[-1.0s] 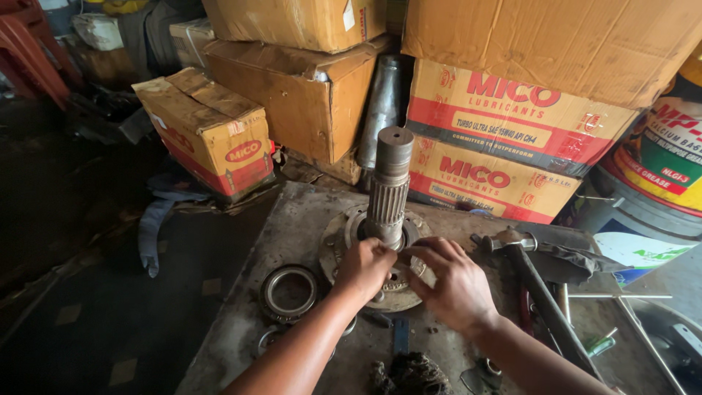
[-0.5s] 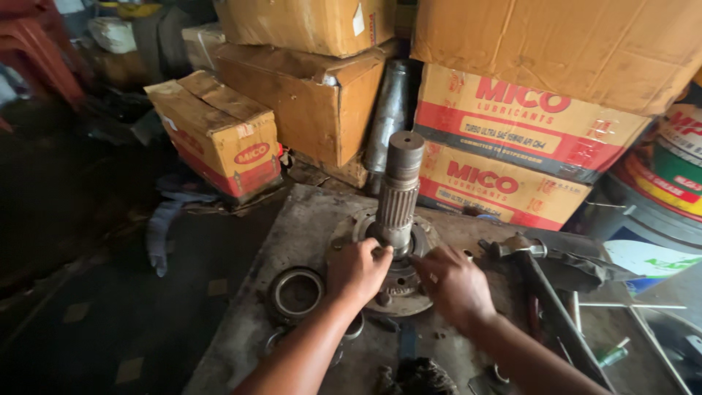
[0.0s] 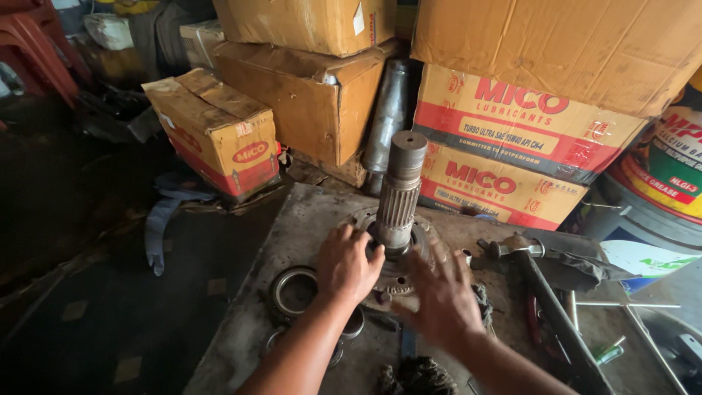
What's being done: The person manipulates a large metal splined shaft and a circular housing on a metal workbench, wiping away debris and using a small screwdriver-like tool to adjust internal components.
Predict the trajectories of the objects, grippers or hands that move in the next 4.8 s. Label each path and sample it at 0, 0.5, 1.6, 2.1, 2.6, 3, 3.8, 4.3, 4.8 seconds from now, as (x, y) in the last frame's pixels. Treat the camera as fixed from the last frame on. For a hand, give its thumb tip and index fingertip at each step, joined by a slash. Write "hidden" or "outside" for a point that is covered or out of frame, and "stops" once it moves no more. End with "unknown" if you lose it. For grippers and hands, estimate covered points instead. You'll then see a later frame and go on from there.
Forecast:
left hand: (380, 249)/(364, 242) (392, 282)/(367, 228) (391, 283)/(362, 226) (389, 282)/(361, 226) (380, 278)/(366, 227) (375, 280)/(362, 224) (377, 276)/(356, 238) stops
right hand: (391, 302)/(411, 250) (389, 317)/(412, 254) (395, 307)/(414, 247) (391, 310)/(412, 249) (399, 303)/(395, 266) (419, 317)/(396, 260) (421, 298)/(415, 252) (423, 301)/(412, 258) (426, 295)/(417, 251)

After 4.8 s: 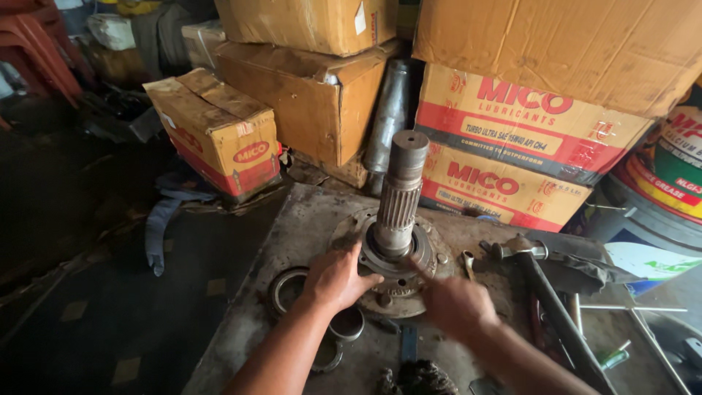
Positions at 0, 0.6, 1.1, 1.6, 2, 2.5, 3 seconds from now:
right hand: (424, 298)/(415, 254) (422, 310)/(411, 264) (416, 304)/(405, 257) (419, 304)/(409, 255) (425, 315)/(411, 258) (416, 309)/(423, 308) (393, 307)/(412, 257)

